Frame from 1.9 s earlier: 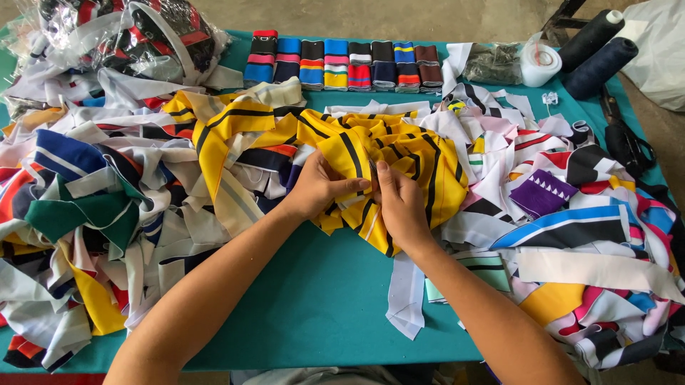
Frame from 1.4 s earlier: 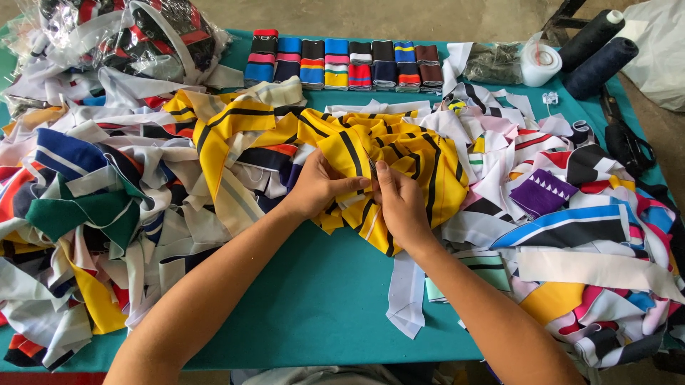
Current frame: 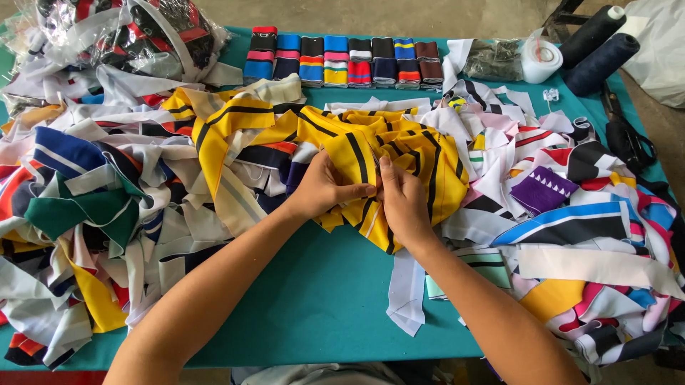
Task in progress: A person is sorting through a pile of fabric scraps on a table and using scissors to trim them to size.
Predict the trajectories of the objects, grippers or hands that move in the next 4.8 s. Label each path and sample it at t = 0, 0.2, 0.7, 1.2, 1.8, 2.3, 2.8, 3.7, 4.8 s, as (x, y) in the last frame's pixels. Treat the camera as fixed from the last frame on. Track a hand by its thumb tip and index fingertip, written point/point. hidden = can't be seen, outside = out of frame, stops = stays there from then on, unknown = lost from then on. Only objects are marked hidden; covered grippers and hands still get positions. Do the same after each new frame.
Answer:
small thread snips: (379, 182) (379, 182) (381, 183) (382, 183) (383, 182) (384, 179) (382, 168) (403, 170) (398, 171)
left hand: (377, 188)/(369, 156) (377, 188)/(368, 154) (377, 194)/(368, 161) (380, 198)/(372, 163) (379, 203)/(375, 163) (378, 207)/(375, 169) (378, 206)/(374, 166) (342, 143)/(345, 156) (353, 147)/(366, 112)
right hand: (386, 157)/(376, 192) (384, 157)/(377, 191) (386, 158)/(379, 192) (387, 157)/(379, 195) (389, 158)/(381, 193) (390, 154)/(379, 188) (389, 153)/(385, 191) (379, 167)/(381, 180) (397, 166)/(384, 169)

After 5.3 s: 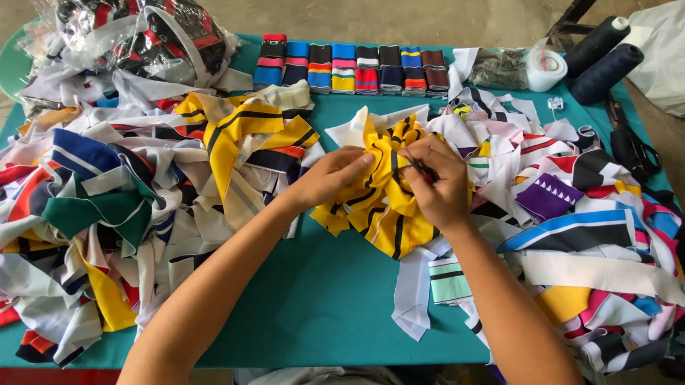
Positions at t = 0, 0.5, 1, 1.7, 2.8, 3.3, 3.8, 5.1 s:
yellow fabric with black stripes: (380, 184) (383, 186) (383, 183) (384, 170) (381, 167) (384, 166) (386, 168) (390, 169)
small thread snips: (418, 166) (414, 158) (423, 158) (393, 172) stops
left hand: (377, 157)/(380, 174) (359, 137)/(353, 171) (371, 159)/(383, 166) (370, 153)/(353, 120) (370, 156)/(346, 113) (376, 164)/(354, 115) (380, 173)/(362, 125) (388, 182)/(367, 127)
right hand: (408, 160)/(399, 161) (408, 152)/(401, 150) (411, 151)/(406, 144) (405, 164)/(382, 201) (398, 167)/(383, 201) (397, 170)/(380, 207) (398, 172)/(386, 208) (402, 166)/(391, 202)

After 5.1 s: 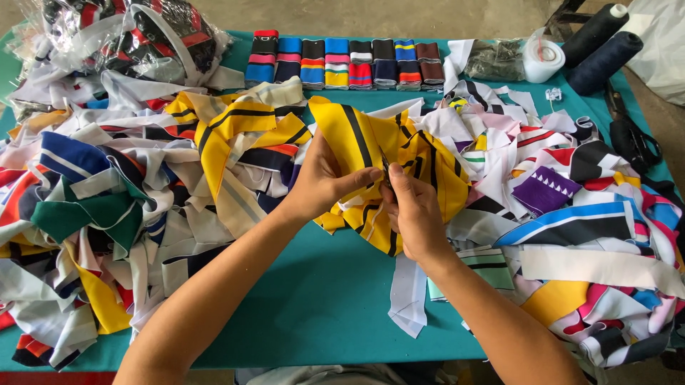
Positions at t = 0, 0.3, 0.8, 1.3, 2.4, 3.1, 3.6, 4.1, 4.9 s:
yellow fabric with black stripes: (383, 166) (383, 166) (384, 165) (387, 165) (391, 169) (391, 170) (391, 171) (390, 171) (376, 178)
small thread snips: (386, 174) (387, 174) (387, 175) (390, 175) (396, 182) (397, 183) (396, 183) (396, 184) (449, 160)
left hand: (381, 179)/(359, 123) (381, 178)/(360, 124) (381, 180)/(362, 129) (386, 183)/(370, 133) (390, 198)/(381, 146) (391, 207)/(386, 151) (387, 203)/(381, 146) (391, 208)/(386, 150) (337, 132)/(339, 146)
right hand: (396, 162)/(386, 199) (396, 162)/(386, 198) (395, 164)/(386, 200) (398, 166)/(389, 199) (402, 163)/(392, 197) (406, 163)/(392, 197) (404, 164)/(391, 198) (404, 163)/(389, 197) (380, 187)/(395, 196)

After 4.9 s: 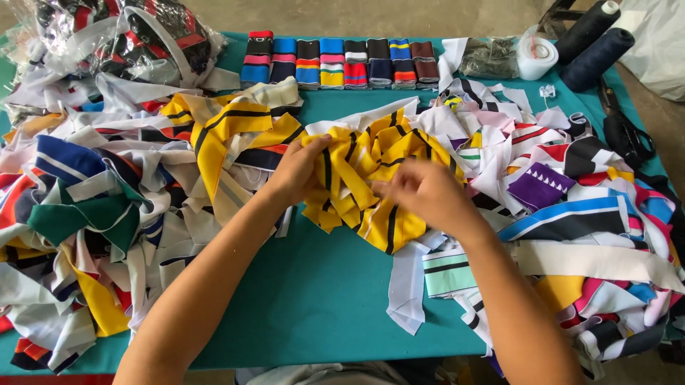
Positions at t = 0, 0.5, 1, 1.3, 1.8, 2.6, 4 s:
yellow fabric with black stripes: (372, 176) (374, 156) (371, 169) (371, 166) (377, 161) (377, 159) (382, 159)
small thread snips: (444, 157) (479, 141) (425, 144) (429, 143) (409, 155) (374, 177) (377, 176)
left hand: (333, 132)/(335, 145) (302, 101)/(312, 129) (333, 129)/(330, 141) (333, 119)/(341, 130) (349, 148)/(346, 132) (373, 184)/(368, 136) (372, 192)/(370, 139)
right hand: (376, 185)/(391, 195) (477, 127)/(471, 136) (408, 140)/(416, 128) (428, 143)/(427, 135) (370, 170)/(378, 190) (385, 162)/(368, 195) (389, 156)/(371, 195)

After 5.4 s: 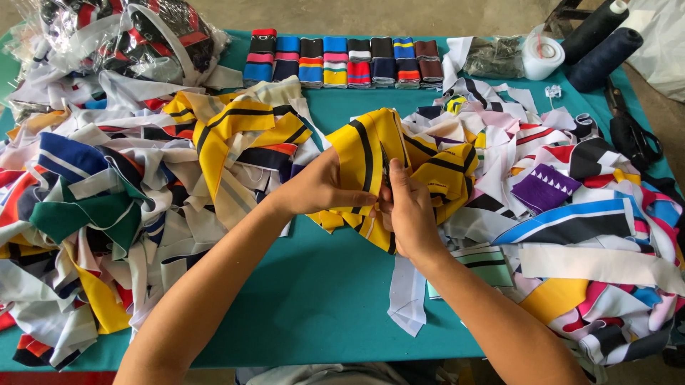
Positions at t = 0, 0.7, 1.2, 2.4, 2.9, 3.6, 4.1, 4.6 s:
yellow fabric with black stripes: (391, 169) (392, 170) (394, 170) (392, 172) (391, 172) (373, 177) (384, 172) (380, 155)
small thread snips: (386, 176) (389, 177) (389, 177) (387, 176) (388, 175) (424, 152) (479, 148) (454, 137)
left hand: (376, 213)/(385, 157) (372, 219)/(385, 169) (374, 216)/(387, 167) (372, 222)/(384, 176) (366, 226)/(383, 178) (322, 128)/(324, 143) (348, 126)/(348, 130) (315, 116)/(320, 103)
right hand: (397, 159)/(382, 197) (401, 161)/(383, 197) (403, 161)/(382, 196) (400, 163)/(384, 199) (401, 163)/(386, 199) (404, 159)/(424, 150) (462, 133)/(483, 107) (453, 135)/(455, 120)

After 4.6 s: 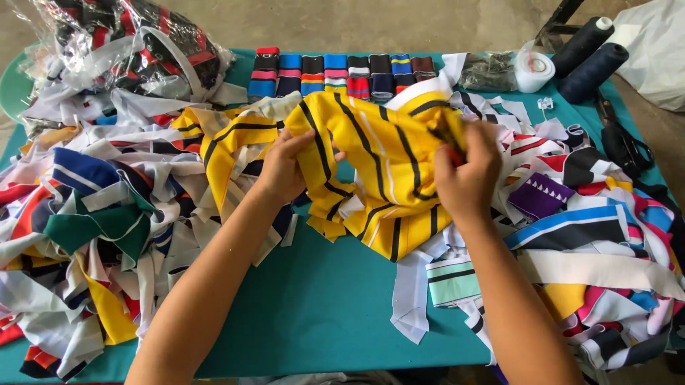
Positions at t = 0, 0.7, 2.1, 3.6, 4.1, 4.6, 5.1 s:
yellow fabric with black stripes: (380, 166) (375, 180) (391, 179) stops
small thread snips: (451, 148) (433, 168) (373, 171) (376, 170) stops
left hand: (317, 129)/(322, 117) (317, 130)/(324, 130) (344, 142)/(357, 152) (371, 166)/(360, 137) (375, 171)/(363, 139) (376, 171)/(364, 140) (379, 177)/(369, 147)
right hand: (449, 145)/(450, 132) (419, 167)/(419, 166) (389, 165)/(381, 203) (392, 171)/(380, 204) (393, 170)/(380, 202) (395, 169)/(380, 199) (392, 168)/(378, 196)

